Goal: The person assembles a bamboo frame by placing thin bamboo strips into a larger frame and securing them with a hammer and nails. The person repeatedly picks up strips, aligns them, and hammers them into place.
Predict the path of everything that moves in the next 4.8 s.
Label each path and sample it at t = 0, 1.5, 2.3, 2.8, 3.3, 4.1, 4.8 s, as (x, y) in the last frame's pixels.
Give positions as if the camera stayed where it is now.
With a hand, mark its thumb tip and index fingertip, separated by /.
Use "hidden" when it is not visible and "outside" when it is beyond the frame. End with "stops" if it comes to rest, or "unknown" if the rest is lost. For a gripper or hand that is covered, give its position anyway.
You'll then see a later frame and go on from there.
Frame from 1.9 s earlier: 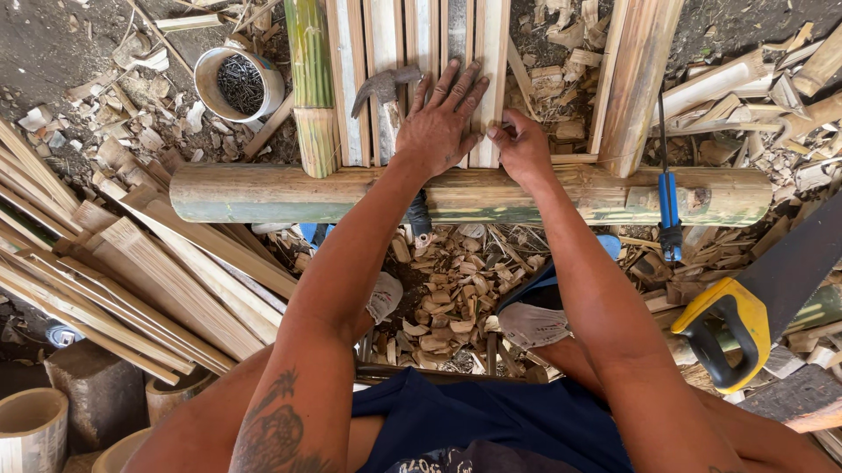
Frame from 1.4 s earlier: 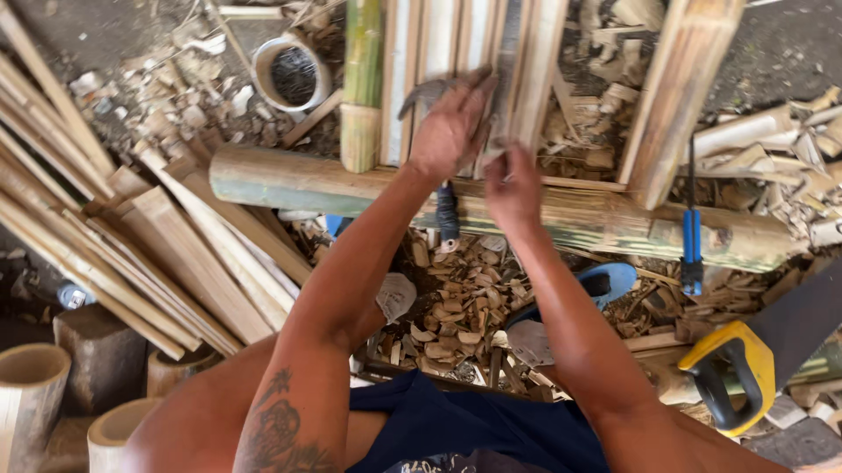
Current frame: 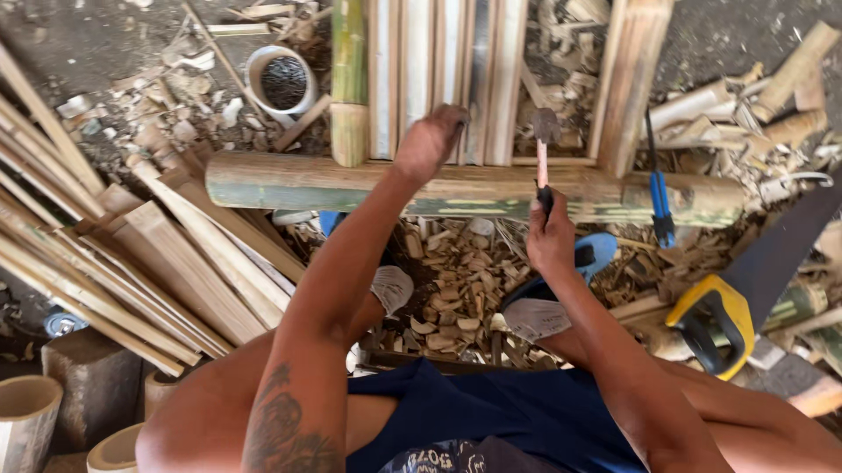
claw hammer: (543, 166) (557, 223) (530, 193) (387, 107) (383, 100) (568, 2) outside
left hand: (459, 123)/(465, 114) (490, 149)/(512, 136) (463, 151)/(501, 124) (307, 79)/(305, 68) (294, 83)/(286, 80) outside (530, 68)/(497, 6)
right hand: (536, 204)/(544, 193) (545, 232)/(544, 232) (528, 217)/(536, 216) (401, 135)/(404, 141) (399, 130)/(405, 134) (564, 45)/(568, 54) (560, 42)/(564, 47)

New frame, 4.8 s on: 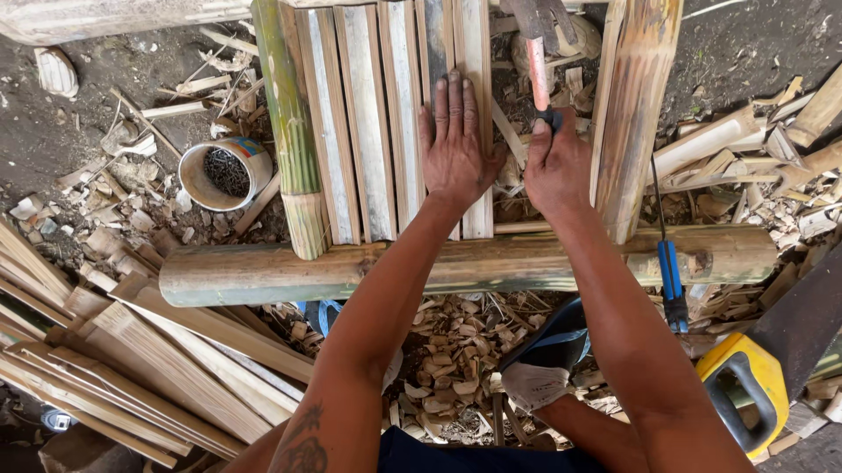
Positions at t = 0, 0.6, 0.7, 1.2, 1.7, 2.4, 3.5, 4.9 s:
claw hammer: (541, 84) (577, 83) (528, 70) (581, 51) (532, 31) (422, 192) stops
plain tan bamboo strip: hidden hidden hidden hidden hidden hidden (95, 401) (532, 184)
left hand: (509, 138)/(463, 73) (500, 139)/(468, 80) (500, 142)/(468, 83) (500, 146)/(470, 86) (499, 144)/(469, 86) (129, 338)/(125, 320) (136, 398)/(51, 376) (499, 181)/(560, 202)
right hand: (540, 122)/(546, 123) (549, 129)/(546, 116) (520, 101)/(524, 87) (556, 92)/(544, 69) (532, 81)/(532, 86) (325, 335)/(313, 320) (297, 411)/(276, 396) (531, 280)/(531, 282)

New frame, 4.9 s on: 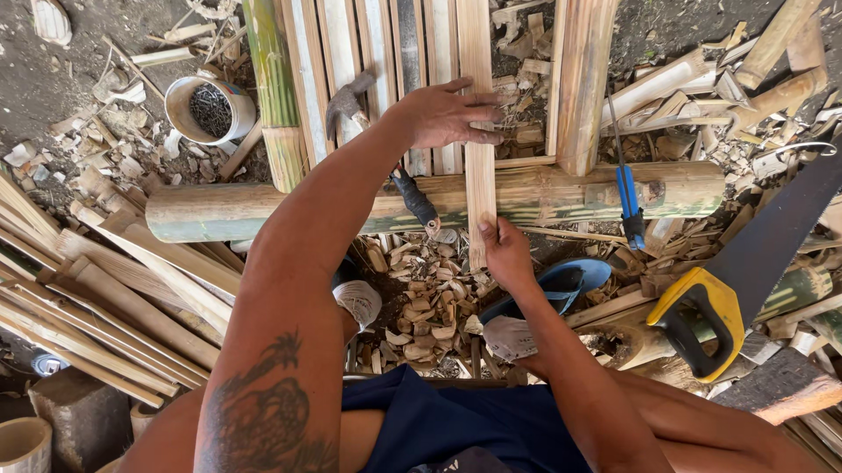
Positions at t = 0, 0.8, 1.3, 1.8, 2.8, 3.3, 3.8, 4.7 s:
blue-handled machete: (624, 171) (624, 171) (624, 171) (646, 187) (593, 180) (665, 149) (658, 149) (655, 155)
plain tan bamboo strip: (478, 125) (480, 121) (487, 117) (480, 158) (545, 233) (651, 198) (653, 208) (591, 232)
left hand: (447, 124)/(505, 141) (463, 175)/(504, 149) (467, 179)/(506, 148) (551, 172)/(533, 135) (611, 243)/(587, 201) (555, 289)/(552, 258) (576, 298)/(577, 269) (556, 275)/(544, 237)
right hand: (481, 221)/(484, 225) (481, 218)/(483, 229) (488, 226)/(483, 226) (650, 220)/(670, 206) (619, 280)/(638, 269) (654, 266)/(671, 255) (654, 258)/(691, 247) (672, 236)/(667, 239)

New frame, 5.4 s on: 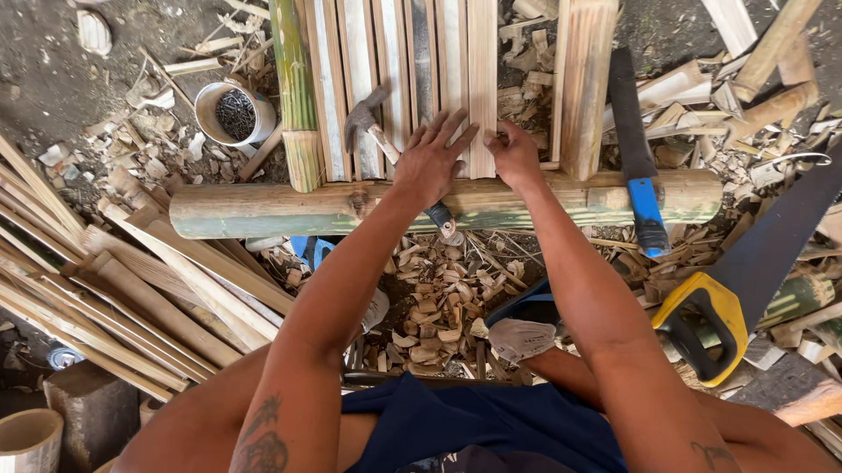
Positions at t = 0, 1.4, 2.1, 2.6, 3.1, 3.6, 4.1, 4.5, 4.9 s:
claw hammer: (396, 159) (366, 159) (321, 161) (511, 177) (523, 212) (514, 218) (534, 221) (514, 204) (534, 206)
left hand: (465, 165)/(479, 120) (258, 128)/(258, 115) (240, 125)/(231, 112) (424, 149)/(424, 141) (477, 170)/(480, 166) (476, 170)/(481, 162) (473, 170)/(476, 168) (464, 157)/(484, 140) (450, 151)/(487, 120)
right hand: (485, 135)/(488, 127) (374, 183)/(380, 168) (329, 184)/(332, 179) (510, 211)/(516, 192) (525, 239)/(529, 225) (515, 237)/(524, 228) (532, 247)/(543, 218) (519, 230)/(526, 228) (529, 233)/(533, 217)

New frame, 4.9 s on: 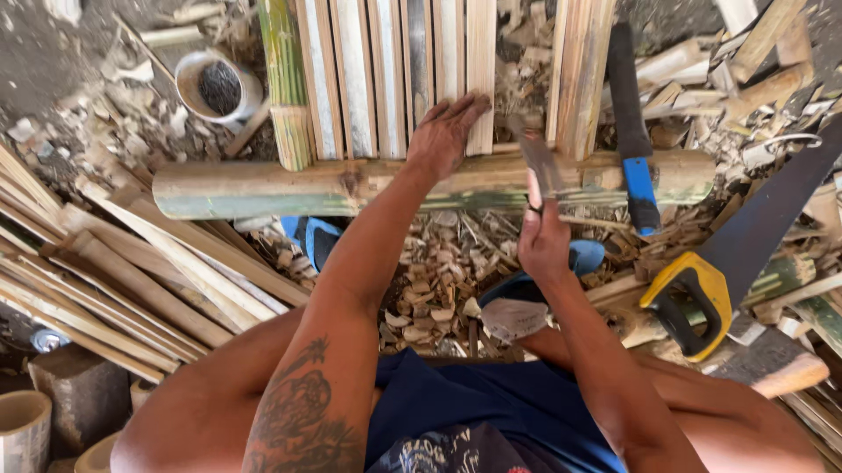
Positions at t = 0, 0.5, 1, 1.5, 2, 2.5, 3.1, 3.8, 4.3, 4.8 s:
claw hammer: (535, 188) (448, 122) (369, 112) (377, 114) (501, 45) (510, 3) outside outside (480, 35) (414, 144)
left hand: (449, 130)/(489, 97) (391, 108)/(394, 87) (223, 97)/(217, 91) (221, 69)/(221, 61) outside outside (491, 56)/outside (486, 55)/outside (405, 82)/(404, 79) (179, 254)/(173, 238)
right hand: (529, 216)/(533, 200) (446, 156)/(445, 155) (352, 142)/(357, 151) (361, 141)/(364, 151) (490, 65)/(494, 74) outside/(509, 1) (547, 5)/(546, 5) outside (471, 84)/(480, 64) (297, 244)/(287, 230)

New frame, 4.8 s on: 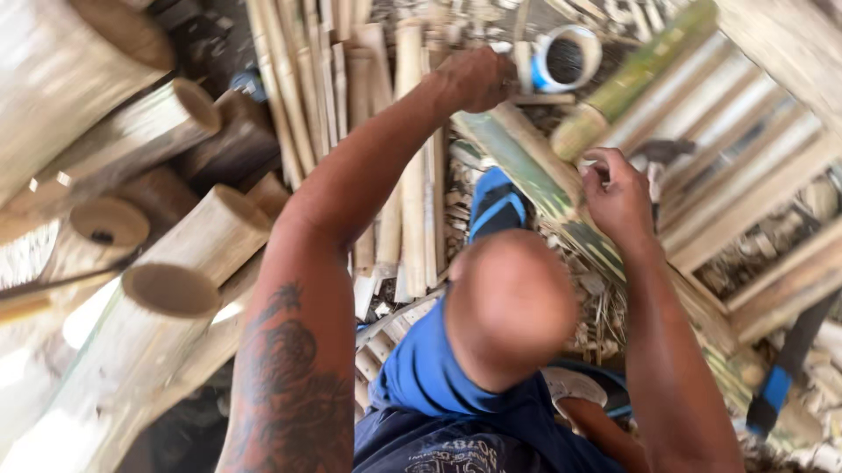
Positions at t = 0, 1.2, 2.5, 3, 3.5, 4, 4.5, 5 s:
blue-handled machete: (792, 352) (792, 352) (792, 352) (792, 352) (792, 352) (792, 352) (805, 368) (811, 403)
gray-streaked bamboo strip: hidden (357, 130) (760, 258) (762, 259) (764, 259) (772, 265) (774, 276) (735, 364)
left hand: (507, 92)/(509, 80) (365, 173)/(345, 157) (743, 242)/(762, 270) (700, 270)/(752, 290) (703, 275)/(752, 292) (711, 280)/(761, 298) (780, 350)/(800, 323) (791, 423)/(781, 379)
right hand: (587, 168)/(593, 153) (512, 216)/(511, 206) (695, 308)/(668, 311) (699, 304)/(669, 312) (694, 309)/(670, 316) (691, 317)/(669, 315) (783, 422)/outside (763, 459)/(794, 466)

